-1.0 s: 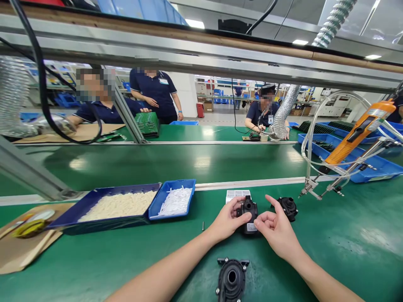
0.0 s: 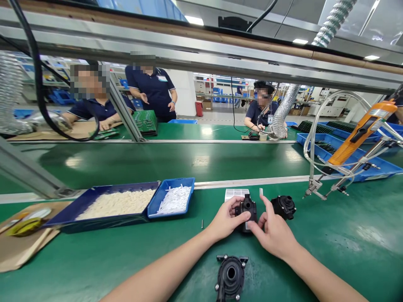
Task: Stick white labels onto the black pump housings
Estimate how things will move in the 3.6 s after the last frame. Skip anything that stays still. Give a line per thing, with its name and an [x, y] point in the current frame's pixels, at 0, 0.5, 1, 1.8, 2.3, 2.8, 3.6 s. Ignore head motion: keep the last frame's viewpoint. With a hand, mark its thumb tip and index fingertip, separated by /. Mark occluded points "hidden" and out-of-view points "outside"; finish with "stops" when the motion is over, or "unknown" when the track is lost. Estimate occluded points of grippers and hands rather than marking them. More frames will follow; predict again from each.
black pump housing: [247, 215] [256, 234] [262, 256] stops
black pump housing: [284, 207] [284, 207] [265, 210] [251, 211] stops
small white label: [261, 192] [293, 173] [283, 181] [254, 221] [252, 221] [252, 220] hidden
left hand: [252, 214]/[248, 202] [252, 256]/[261, 222] [257, 228]/[250, 200] [252, 212]/[246, 200] [251, 211]/[246, 200] [252, 211]/[246, 200] [253, 220]/[248, 200]
right hand: [251, 220]/[260, 196] [284, 209]/[293, 179] [266, 212]/[281, 186] [257, 213]/[262, 222] [254, 214]/[256, 221] [254, 215]/[255, 220] [247, 228]/[258, 224]

